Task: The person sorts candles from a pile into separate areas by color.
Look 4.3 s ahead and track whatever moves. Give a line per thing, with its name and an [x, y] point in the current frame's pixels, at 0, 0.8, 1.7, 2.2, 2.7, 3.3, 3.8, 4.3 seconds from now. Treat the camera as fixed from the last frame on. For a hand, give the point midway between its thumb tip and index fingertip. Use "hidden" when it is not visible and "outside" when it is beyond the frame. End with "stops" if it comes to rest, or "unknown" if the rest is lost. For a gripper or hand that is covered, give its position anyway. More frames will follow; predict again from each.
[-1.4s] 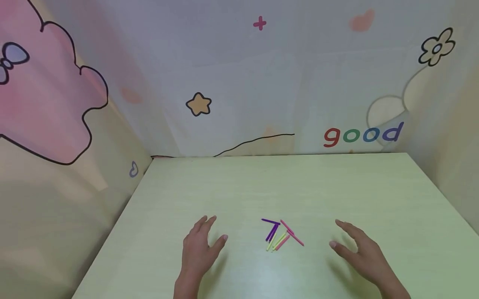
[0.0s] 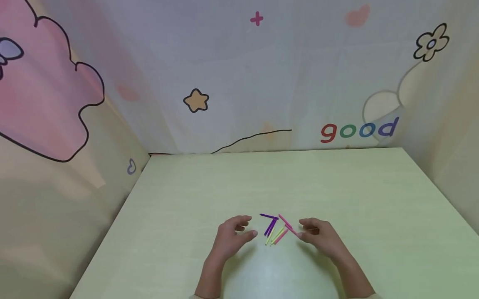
pink candle: [293, 232] [293, 232] [293, 230] [291, 230] [291, 226] [292, 220] [297, 206] [296, 192]
left hand: [256, 219] [265, 226] [266, 227] [263, 226] [262, 226] stops
right hand: [297, 222] [295, 229] [297, 231] [299, 230] [299, 227] [299, 220] [303, 205] [301, 191]

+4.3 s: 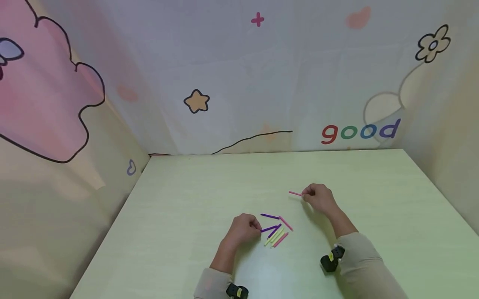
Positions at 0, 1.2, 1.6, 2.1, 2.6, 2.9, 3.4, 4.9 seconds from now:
pink candle: [296, 194] [288, 180] stops
right hand: [301, 192] [293, 179] [293, 178] [293, 179] [291, 185] [292, 191] [292, 204] [287, 228]

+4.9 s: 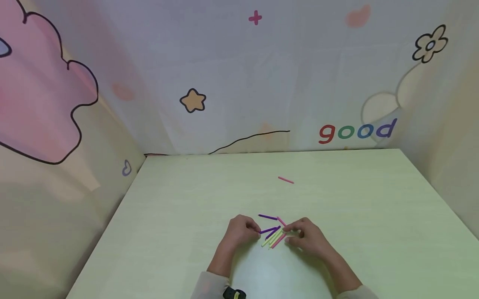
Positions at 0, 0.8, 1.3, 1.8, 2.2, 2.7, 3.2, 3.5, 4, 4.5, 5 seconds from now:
purple candle: [268, 230] [268, 230] [268, 230] [267, 230] [267, 229] [264, 227] [255, 223] [250, 219] [237, 213] [225, 210] [211, 216]
left hand: [260, 228] [261, 228] [260, 228] [259, 227] [258, 226] [255, 224] [247, 220] [243, 217] [232, 213] [221, 210] [209, 216]

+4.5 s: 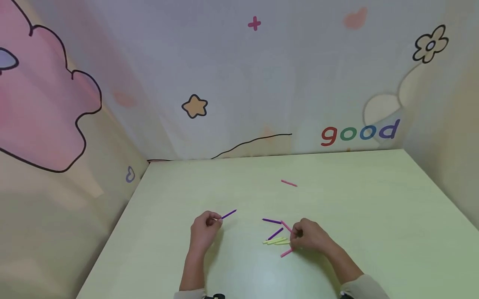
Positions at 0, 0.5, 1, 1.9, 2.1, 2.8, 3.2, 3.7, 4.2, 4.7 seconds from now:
purple candle: [228, 214] [215, 220] [212, 224] stops
left hand: [225, 215] [213, 220] [210, 225] [219, 226] [228, 227] [251, 228] [260, 228] [265, 223] [267, 215] [265, 219]

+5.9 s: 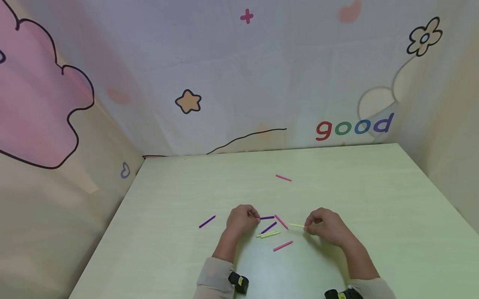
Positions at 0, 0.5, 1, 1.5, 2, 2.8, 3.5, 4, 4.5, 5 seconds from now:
yellow candle: [297, 225] [318, 221] [340, 218] [358, 217] stops
right hand: [304, 223] [323, 221] [343, 218] [360, 216] [361, 216] [358, 214] [328, 217] [309, 217] [294, 217] [289, 219]

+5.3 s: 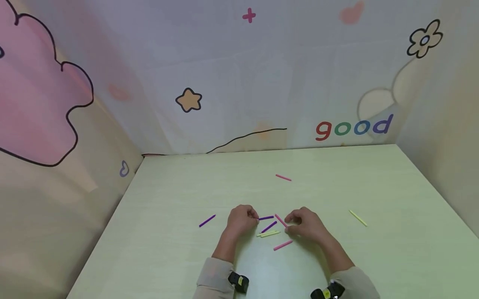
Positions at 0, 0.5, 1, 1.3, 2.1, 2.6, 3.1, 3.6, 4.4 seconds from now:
purple candle: [266, 218] [265, 216] [267, 216] [266, 219] [242, 220] [228, 223] [212, 225] [206, 225] [203, 227]
left hand: [258, 215] [258, 214] [259, 213] [258, 216] [236, 219] [223, 224] [209, 225] [204, 225] [201, 226]

